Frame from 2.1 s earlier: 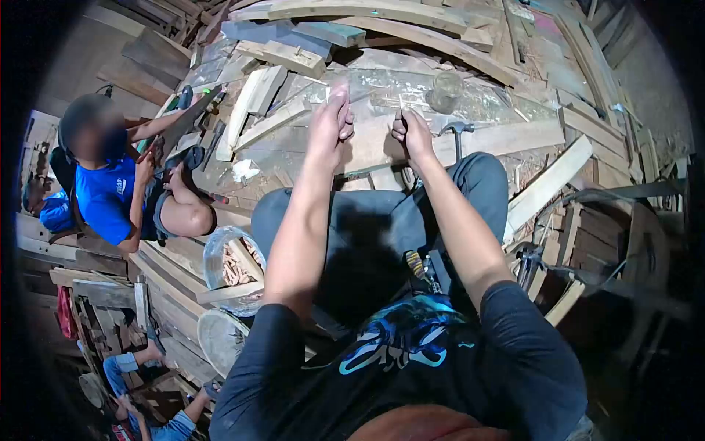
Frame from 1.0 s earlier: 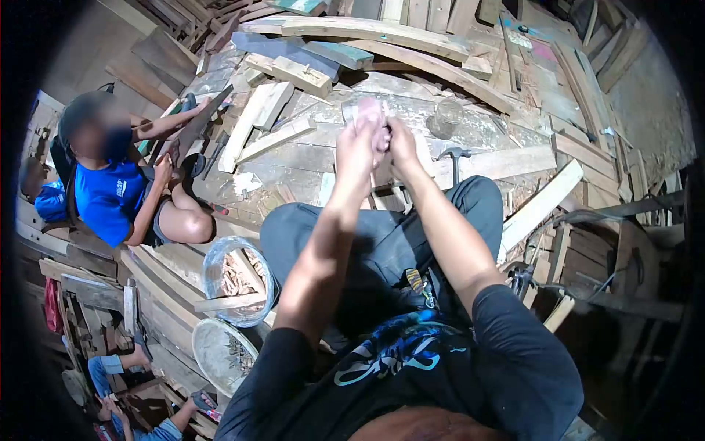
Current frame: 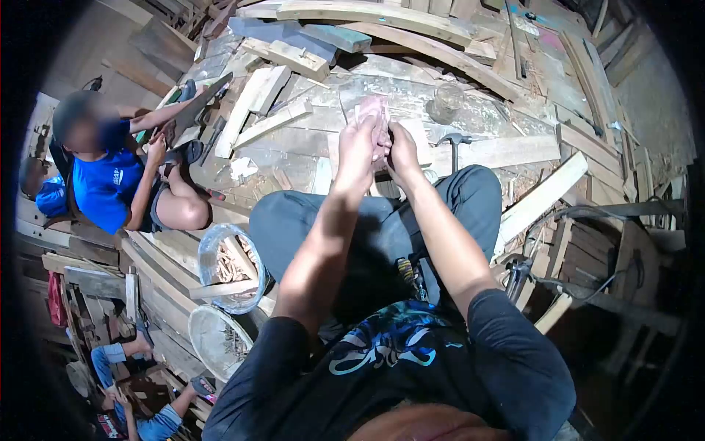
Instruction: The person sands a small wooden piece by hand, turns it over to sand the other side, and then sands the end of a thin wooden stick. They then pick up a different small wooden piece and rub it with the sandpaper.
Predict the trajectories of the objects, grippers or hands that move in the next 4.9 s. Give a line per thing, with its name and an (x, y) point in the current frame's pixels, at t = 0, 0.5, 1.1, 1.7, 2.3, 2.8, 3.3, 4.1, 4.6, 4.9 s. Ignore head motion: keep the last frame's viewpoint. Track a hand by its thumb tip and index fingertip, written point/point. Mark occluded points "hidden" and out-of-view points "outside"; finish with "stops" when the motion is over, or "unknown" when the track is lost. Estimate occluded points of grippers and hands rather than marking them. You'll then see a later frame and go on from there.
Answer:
folded reddish sandpaper: (373, 109) (392, 135) (363, 111) (400, 105) (384, 113) (387, 107) (367, 129) (361, 115) (393, 141) (397, 142)
thin pointed wooden peg: hidden (407, 135) (422, 120) (450, 112) (456, 130) (429, 134) (382, 141) (413, 127) (416, 134) (418, 133)
left hand: (374, 116)/(382, 119) (393, 141)/(401, 149) (365, 115)/(371, 124) (406, 110)/(411, 120) (389, 116)/(394, 125) (392, 113)/(394, 127) (371, 133)/(374, 142) (363, 129)/(362, 128) (390, 147)/(397, 133) (386, 141)/(393, 132)
right hand: (391, 122)/(385, 131) (409, 141)/(403, 148) (424, 126)/(418, 135) (451, 118)/(445, 125) (459, 133)/(454, 139) (431, 135)/(424, 148) (386, 143)/(382, 149) (417, 127)/(410, 136) (423, 134)/(415, 138) (423, 132)/(415, 136)

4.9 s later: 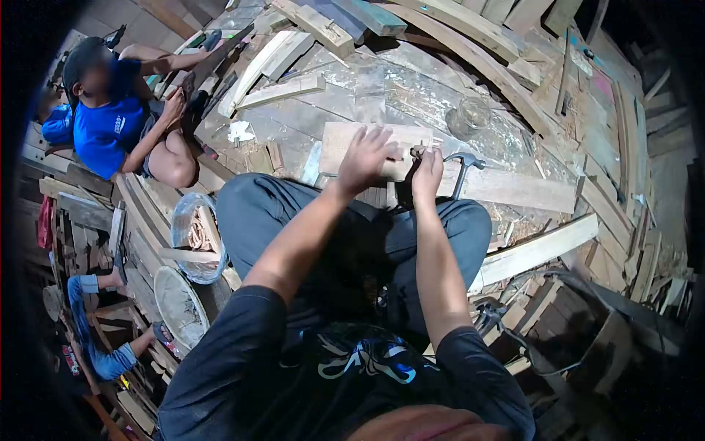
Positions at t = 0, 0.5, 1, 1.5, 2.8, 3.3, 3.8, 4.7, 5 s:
folded reddish sandpaper: (393, 153) (390, 151) (363, 133) (363, 133) (392, 147) (359, 173) (353, 117) (296, 98) (286, 97)
thin pointed wooden peg: (422, 148) (422, 150) (424, 151) (424, 151) (430, 153) (406, 163) (383, 148) (313, 123) (307, 122)
left hand: (381, 150)/(392, 141) (381, 151)/(391, 146) (360, 141)/(366, 132) (356, 141)/(362, 132) (387, 151)/(395, 146) (360, 170)/(347, 171) (338, 130)/(344, 122) (303, 104)/(309, 106) (292, 102)/(301, 105)
right hand: (428, 149)/(418, 150) (430, 152)/(419, 154) (432, 153)/(421, 156) (432, 153)/(421, 155) (431, 157)/(422, 155) (416, 158)/(414, 152) (394, 152)/(394, 137) (314, 129)/(314, 123) (306, 131)/(307, 123)

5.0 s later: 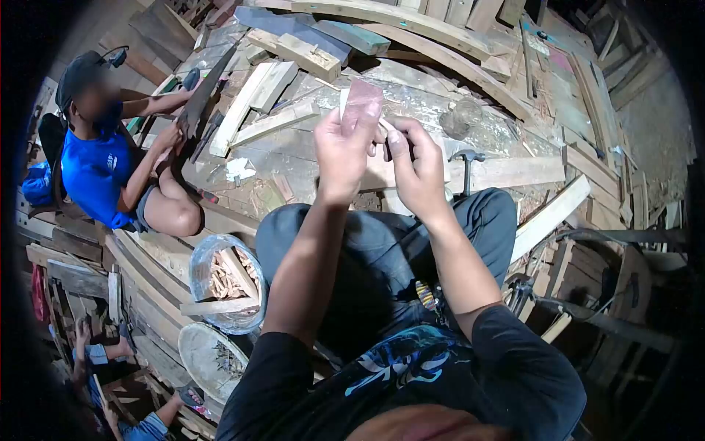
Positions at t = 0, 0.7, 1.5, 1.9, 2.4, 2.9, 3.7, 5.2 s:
folded reddish sandpaper: (361, 103) (360, 100) (365, 108) (363, 107) (326, 100) (375, 112) (369, 110) (377, 114)
left hand: (373, 107)/(375, 111) (370, 106)/(373, 109) (375, 112)/(374, 109) (375, 110)/(373, 112) (345, 101)/(346, 104) (384, 115)/(384, 112) (382, 114)/(381, 113) (388, 117)/(387, 116)
right hand: (390, 133)/(384, 127) (392, 136)/(389, 126) (388, 134)/(379, 128) (393, 135)/(384, 132) (409, 125)/(386, 129) (405, 125)/(383, 135) (392, 139)/(389, 128) (398, 136)/(389, 131)

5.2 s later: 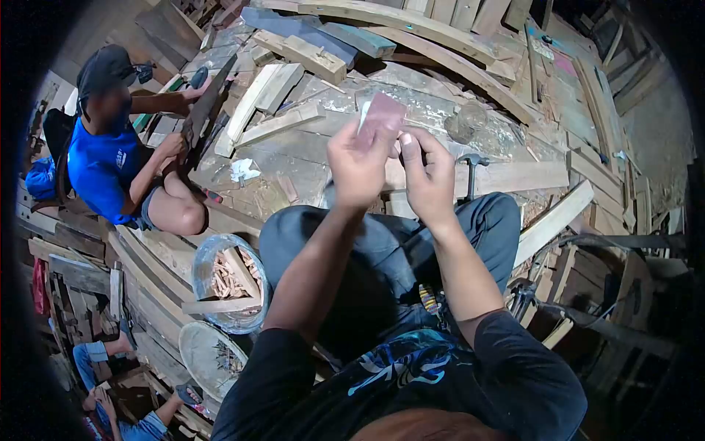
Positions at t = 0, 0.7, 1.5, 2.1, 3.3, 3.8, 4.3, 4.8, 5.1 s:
right hand: (403, 138)/(394, 134) (397, 138)/(388, 134) (404, 142)/(393, 141) (404, 135)/(391, 141) (402, 143)/(399, 140) (403, 143)/(400, 142) (403, 142)/(399, 140) (405, 140)/(401, 141) (404, 142)/(398, 149)

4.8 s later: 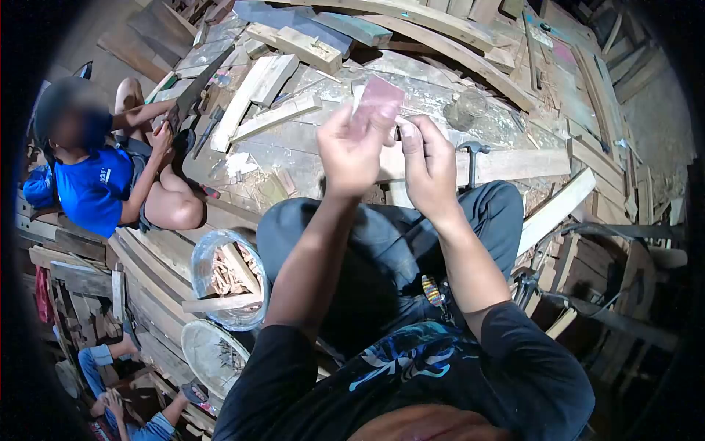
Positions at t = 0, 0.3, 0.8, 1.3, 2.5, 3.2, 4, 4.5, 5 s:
folded reddish sandpaper: (379, 101) (365, 99) (366, 99) (366, 99) (370, 100) (378, 103) (378, 105) (385, 109) (324, 91)
left hand: (387, 104)/(385, 100) (381, 103)/(378, 97) (384, 106)/(380, 98) (381, 104)/(378, 98) (384, 104)/(382, 97) (391, 109)/(389, 102) (392, 112)/(388, 100) (395, 114)/(392, 101) (335, 92)/(336, 91)
right hand: (404, 126)/(400, 127) (403, 128)/(397, 135) (408, 123)/(394, 141) (407, 122)/(393, 144) (413, 123)/(399, 151) (420, 124)/(408, 157) (421, 119)/(411, 158) (423, 118)/(410, 154) (421, 125)/(414, 162)

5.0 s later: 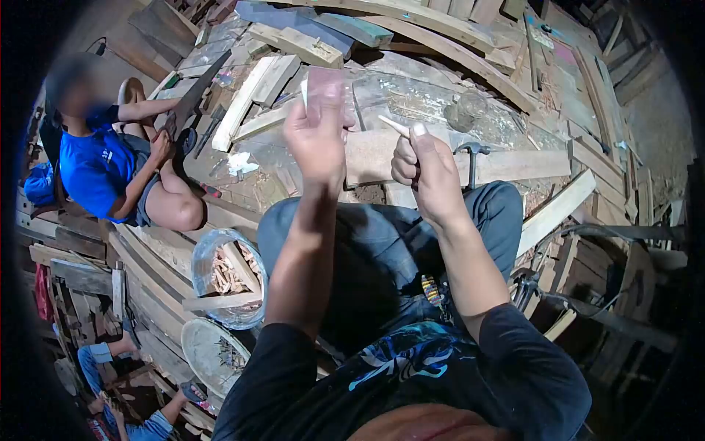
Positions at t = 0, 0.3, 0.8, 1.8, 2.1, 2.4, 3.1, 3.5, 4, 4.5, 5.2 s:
folded reddish sandpaper: (325, 90) (349, 93) (373, 104) (399, 139) (402, 140) (404, 137) (406, 138) (411, 140) (394, 138) (411, 143) (412, 144)
thin pointed wooden peg: (394, 126) (399, 123) (402, 169) (417, 157) (422, 156) (420, 154) (428, 156) (429, 157) (425, 166) (425, 158) (427, 160)
left hand: (336, 91)/(337, 90) (357, 91)/(361, 91) (390, 109)/(380, 108) (412, 138)/(409, 136) (411, 138)/(409, 137) (413, 137)/(415, 138) (414, 137)/(413, 142) (422, 140)/(418, 138) (401, 137)/(398, 138) (422, 143)/(412, 132) (419, 142)/(416, 137)
right hand: (420, 124)/(413, 161) (424, 122)/(411, 160) (412, 176)/(412, 176) (429, 163)/(424, 157) (431, 158)/(427, 148) (426, 159)/(428, 147) (434, 165)/(430, 154) stops

